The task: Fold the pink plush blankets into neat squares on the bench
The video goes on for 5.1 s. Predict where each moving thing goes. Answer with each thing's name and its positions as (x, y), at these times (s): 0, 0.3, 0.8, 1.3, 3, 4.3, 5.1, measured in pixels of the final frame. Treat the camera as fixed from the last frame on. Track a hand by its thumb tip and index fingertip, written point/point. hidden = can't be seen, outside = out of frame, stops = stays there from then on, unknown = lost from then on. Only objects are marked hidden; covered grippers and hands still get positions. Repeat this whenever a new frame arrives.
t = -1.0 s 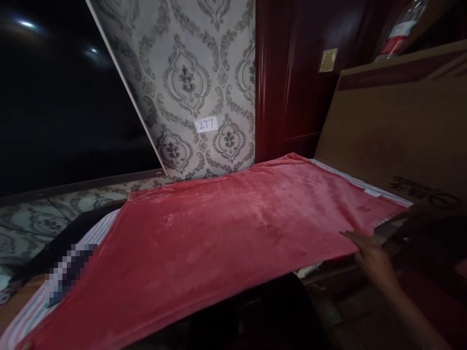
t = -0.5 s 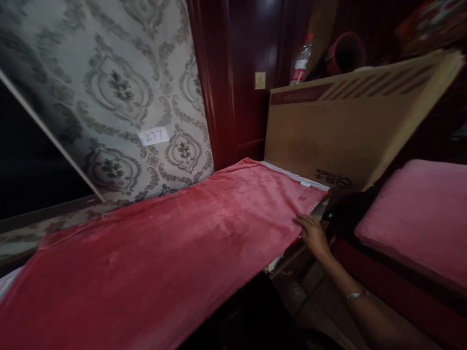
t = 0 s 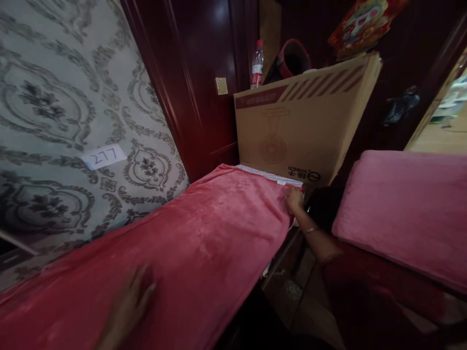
pink plush blanket: (197, 253) (204, 244) (210, 241) (208, 241) (197, 269) (175, 285) (171, 287)
left hand: (147, 279)/(145, 266) (174, 260)/(170, 247) (174, 263)/(171, 250) (176, 264)/(180, 249) (101, 299)/(106, 294) (81, 302)/(86, 305) (47, 316)/(47, 329)
right hand: (287, 194)/(287, 185) (287, 186)/(288, 182) (293, 183)/(292, 184) (288, 180)/(290, 173) (244, 219)/(242, 216) (161, 246)/(163, 250) (159, 247)/(161, 251)

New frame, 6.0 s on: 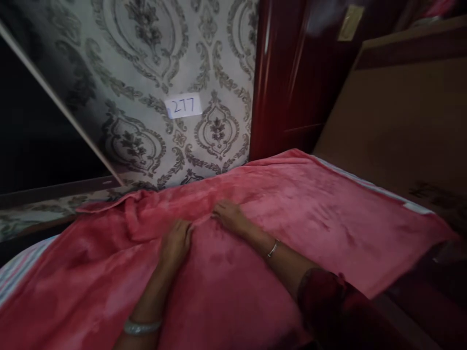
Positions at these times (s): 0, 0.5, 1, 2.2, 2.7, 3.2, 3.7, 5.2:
pink plush blanket: (233, 248) (233, 241) (234, 238) (245, 225) (243, 229) (241, 229) (236, 251) (226, 272)
left hand: (191, 226)/(193, 228) (187, 224)/(187, 224) (184, 223)/(183, 223) unknown
right hand: (210, 215)/(212, 216) (269, 195)/(261, 194) (264, 196)/(261, 198) (269, 189)/(265, 193) (308, 183)/(299, 181) (318, 168)/(311, 169) (325, 166)/(329, 171) (221, 229)/(216, 228)

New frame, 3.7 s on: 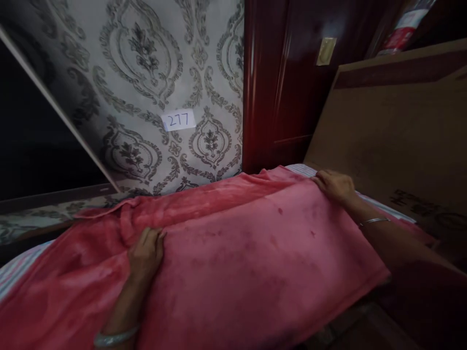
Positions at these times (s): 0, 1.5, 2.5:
pink plush blanket: (223, 258) (213, 278) (229, 281)
left hand: (161, 233)/(162, 236) (126, 276)/(132, 263) (51, 275)/(52, 274)
right hand: (310, 176)/(315, 181) (210, 236)/(206, 235) (229, 241)/(227, 242)

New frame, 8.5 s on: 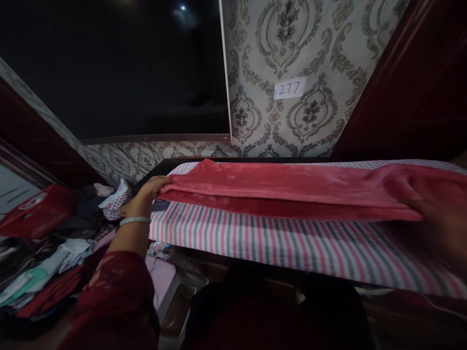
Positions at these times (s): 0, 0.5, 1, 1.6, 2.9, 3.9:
pink plush blanket: (321, 192) (311, 205) (269, 203) (233, 198) (229, 204) (258, 201)
left hand: (177, 180)/(170, 180) (184, 207)/(175, 209) (179, 213)/(176, 215) (177, 214)/(178, 216) (173, 222)/(171, 221) (172, 219)/(168, 218)

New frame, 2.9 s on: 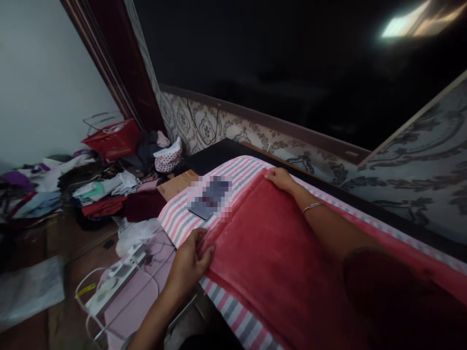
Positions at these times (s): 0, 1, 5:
pink plush blanket: (306, 267) outside outside
right hand: (265, 175)/(270, 178) (357, 255)/(343, 239) unknown

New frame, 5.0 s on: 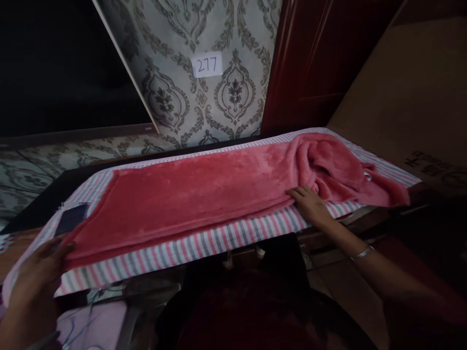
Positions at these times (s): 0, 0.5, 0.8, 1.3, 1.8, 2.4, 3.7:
pink plush blanket: (244, 185) (252, 185) (249, 183) (205, 200) (178, 211) (157, 214) (265, 177)
right hand: (296, 200)/(284, 192) (301, 199)/(290, 193) (248, 188)/(240, 187) (164, 177)/(157, 172) (130, 184)/(129, 178) (97, 172)/(102, 170) (222, 154)/(221, 150)

